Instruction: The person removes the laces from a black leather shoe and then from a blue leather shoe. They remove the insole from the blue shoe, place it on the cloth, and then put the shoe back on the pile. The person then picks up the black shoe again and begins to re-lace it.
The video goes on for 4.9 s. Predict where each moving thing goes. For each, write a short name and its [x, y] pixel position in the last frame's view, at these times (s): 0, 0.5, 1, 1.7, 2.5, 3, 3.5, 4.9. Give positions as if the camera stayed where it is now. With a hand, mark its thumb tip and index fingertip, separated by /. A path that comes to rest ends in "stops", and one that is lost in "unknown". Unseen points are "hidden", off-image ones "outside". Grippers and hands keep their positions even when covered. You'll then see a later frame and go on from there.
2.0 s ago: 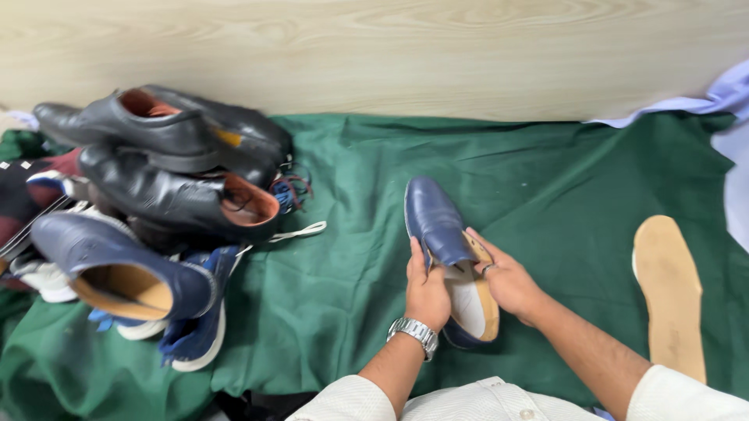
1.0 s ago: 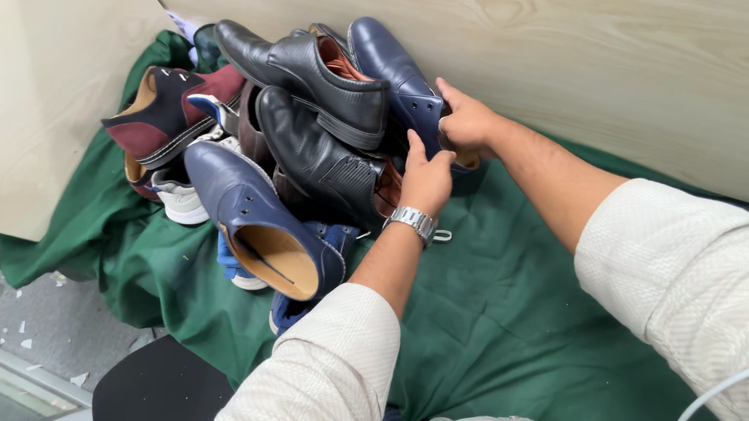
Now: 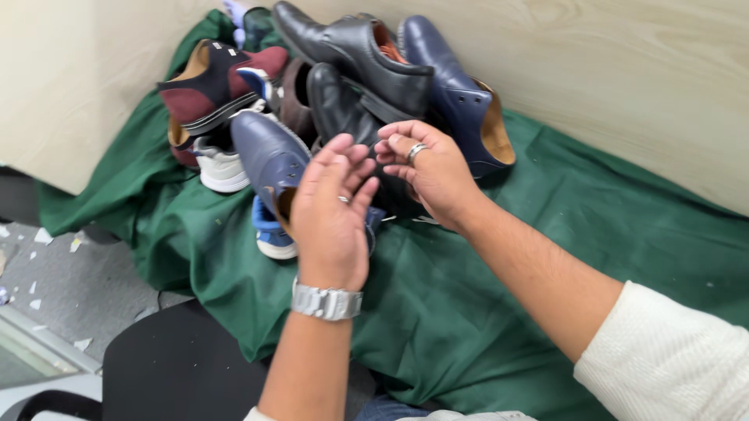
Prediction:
navy blue leather shoe: [276, 167] [302, 186] [332, 191] [448, 252] [553, 275] [573, 277] [575, 275] [570, 234]
tan insole: [322, 225] [328, 225] [374, 245] [510, 308] hidden hidden [670, 407] outside
thin dark navy shoelace: hidden hidden hidden hidden hidden hidden [637, 363] [689, 265]
left hand: [333, 161]/[346, 141] [265, 186]/[260, 186] [276, 203]/[290, 188] [407, 255]/[455, 243] [512, 270]/[553, 271] [530, 267]/[569, 274] [530, 254]/[577, 267] [521, 208]/[585, 203]
right hand: [397, 140]/[384, 138] [324, 211]/[319, 172] [374, 217]/[354, 180] [524, 323]/[528, 310] [563, 352]/[555, 320] [605, 357]/[596, 340] [649, 357]/[621, 349] outside

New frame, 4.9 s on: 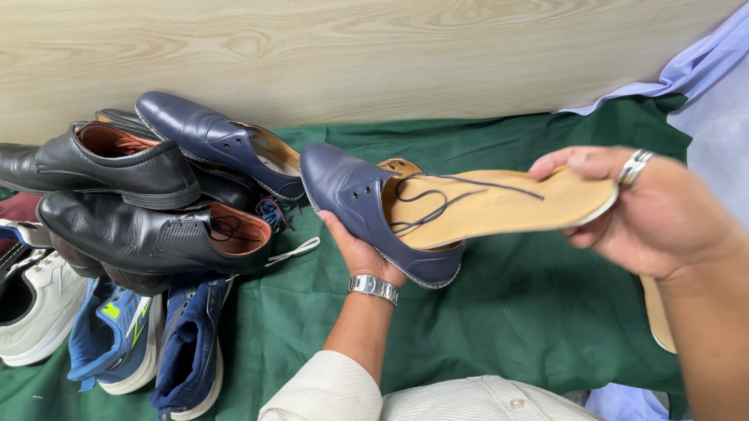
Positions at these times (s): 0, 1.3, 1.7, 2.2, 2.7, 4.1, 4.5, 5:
navy blue leather shoe: [369, 216] [396, 231] [411, 228] [444, 239] [437, 243] [461, 271] [477, 281] [495, 288]
tan insole: [501, 203] [621, 221] [663, 217] [657, 249] stops
thin dark navy shoelace: [439, 200] [419, 217] [433, 220] [471, 247] [475, 247] [490, 275] [507, 280] hidden
left hand: [316, 218]/[370, 185] [337, 229]/[388, 198] [349, 220]/[403, 195] [383, 218]/[440, 205] [382, 221]/[437, 216] [411, 234]/[468, 241] [433, 238]/[494, 260] [456, 243]/[509, 273]
right hand: [584, 156]/[545, 175] [717, 191]/[694, 212] [720, 253]/[702, 229] [527, 232]/[520, 199] [515, 228]/[507, 235] [551, 333]/[499, 308] [526, 343]/[500, 324] [531, 373]/[528, 376]

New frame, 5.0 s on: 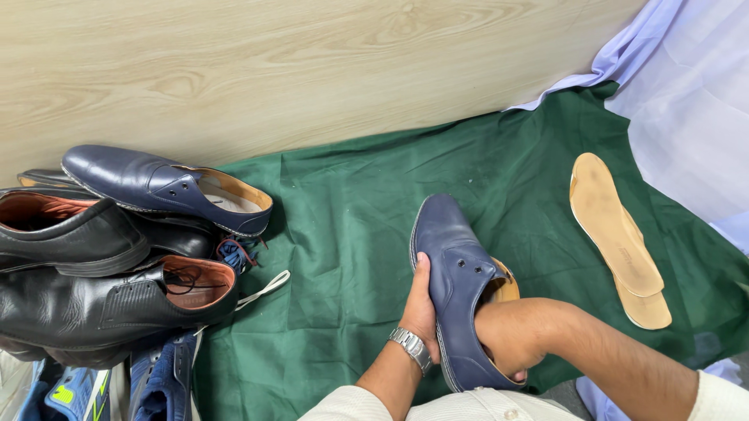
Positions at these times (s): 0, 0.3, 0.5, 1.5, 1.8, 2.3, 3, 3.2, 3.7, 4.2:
navy blue leather shoe: [462, 290] [459, 288] [455, 287] [457, 290] [447, 283] [447, 292] [452, 245] [463, 214] [470, 175] [478, 170]
left hand: [417, 252]/[475, 272] [414, 252]/[470, 271] [411, 253]/[465, 269] [410, 256]/[463, 268] [398, 250]/[455, 257] [398, 259]/[456, 266] [401, 212]/[444, 223] [419, 193]/[436, 209] [405, 200]/[415, 207] [276, 206]/[278, 207]
right hand: [508, 370]/[506, 373] [479, 357]/[460, 358] [448, 295]/[438, 289] [459, 301]/[452, 292] [453, 299]/[447, 292] [456, 307]/[448, 304] [477, 236]/[454, 232] [489, 205]/[471, 201] [484, 174]/[487, 154] [500, 168]/[496, 162]

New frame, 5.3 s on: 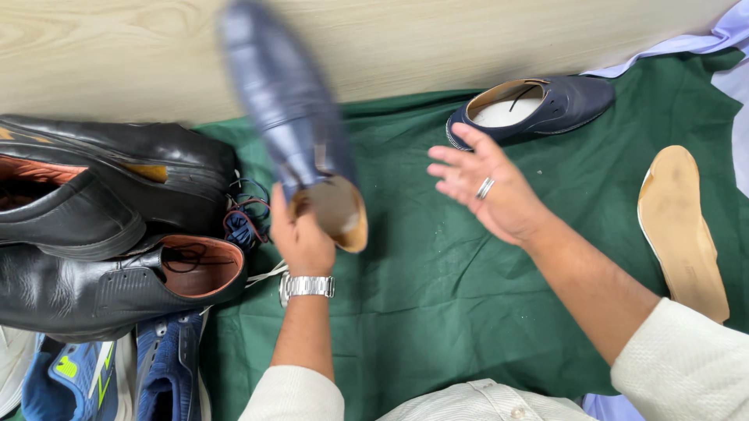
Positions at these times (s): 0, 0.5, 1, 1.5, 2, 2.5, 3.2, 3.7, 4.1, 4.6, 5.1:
navy blue leather shoe: [298, 129] [389, 144] [369, 154] stops
black leather shoe: [119, 284] [119, 284] [119, 284] [119, 284] [119, 284] [126, 279] [152, 304] [329, 325] [470, 292] [517, 280] [512, 281]
thin black shoelace: [185, 256] [185, 256] [185, 256] [185, 256] hidden hidden hidden [389, 329] [498, 309] [525, 297] [536, 298]
left hand: [304, 205]/[285, 177] [335, 182]/[345, 152] [333, 133]/[302, 120] [302, 218]/[293, 203] [92, 269]/[95, 257] outside [5, 288]/outside [259, 269]/[185, 253] [440, 278]/[413, 243] [531, 292]/[536, 250] [540, 270]/[528, 266]
right hand: [457, 171]/[457, 130] [428, 132]/[427, 125] [392, 140]/[395, 160] [410, 174]/[416, 175] [298, 219]/[295, 219] [224, 253]/[232, 230] [243, 273]/[253, 264] [393, 326]/[378, 315] [519, 327]/[504, 306] [549, 324]/[561, 292] [504, 318]/[493, 280]

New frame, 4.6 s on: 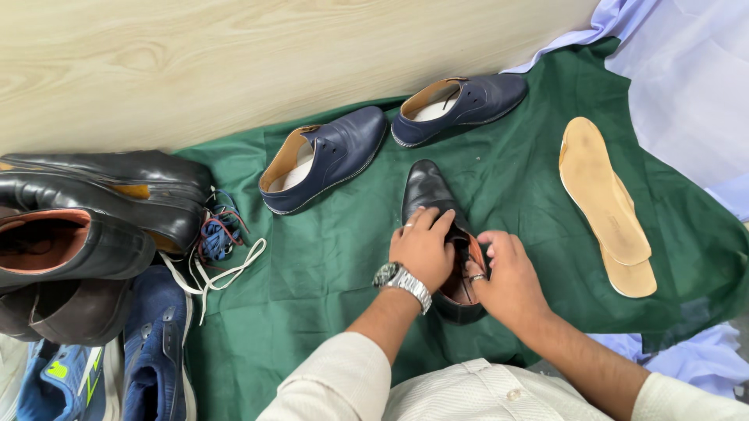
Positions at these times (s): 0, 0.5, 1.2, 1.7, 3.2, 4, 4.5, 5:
thin black shoelace: [463, 260] [467, 255] [473, 248] [493, 243] [453, 217] [454, 218] [468, 191] [471, 216]
left hand: [451, 243]/[450, 209] [454, 224]/[451, 226] [464, 233]/[476, 233] [445, 250]/[451, 258] [446, 197]/[444, 192] [426, 228]/[418, 232] [444, 221]/[431, 206] [452, 218]/[443, 210]
right hand: [472, 270]/[479, 242] [444, 278]/[433, 247] [502, 249]/[495, 236] [548, 224]/[533, 201] [478, 179]/[462, 158] [474, 196]/[470, 199] [485, 156]/[483, 161] [480, 195]/[477, 196]

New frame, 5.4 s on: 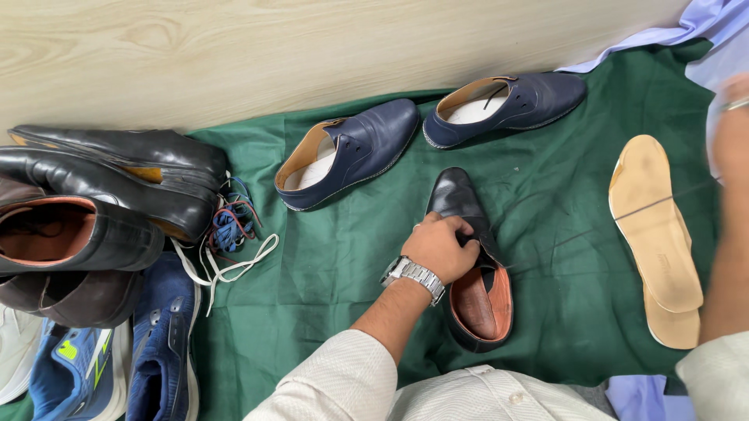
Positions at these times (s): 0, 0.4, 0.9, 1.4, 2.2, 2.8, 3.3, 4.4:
black leather shoe: [470, 260] [470, 259] [471, 259] [468, 261] [460, 260] [455, 251] [456, 251] [462, 254]
thin black shoelace: [609, 220] [514, 216] [496, 238] [496, 238] [516, 213] [641, 197] [493, 227] [485, 229]
left hand: [474, 245]/[468, 233] [479, 243]/[478, 234] [483, 234]/[484, 237] [491, 240]/[490, 237] [475, 239]/[471, 235] [466, 228]/[459, 234] [472, 231]/[467, 229] [476, 232]/[482, 227]
right hand: [688, 131]/[677, 115] [531, 187]/[524, 187] [503, 233]/[498, 236] [502, 236]/[500, 235] [570, 193]/[548, 190] [664, 144]/[658, 139] [500, 209]/[484, 203] [491, 225]/[485, 225]

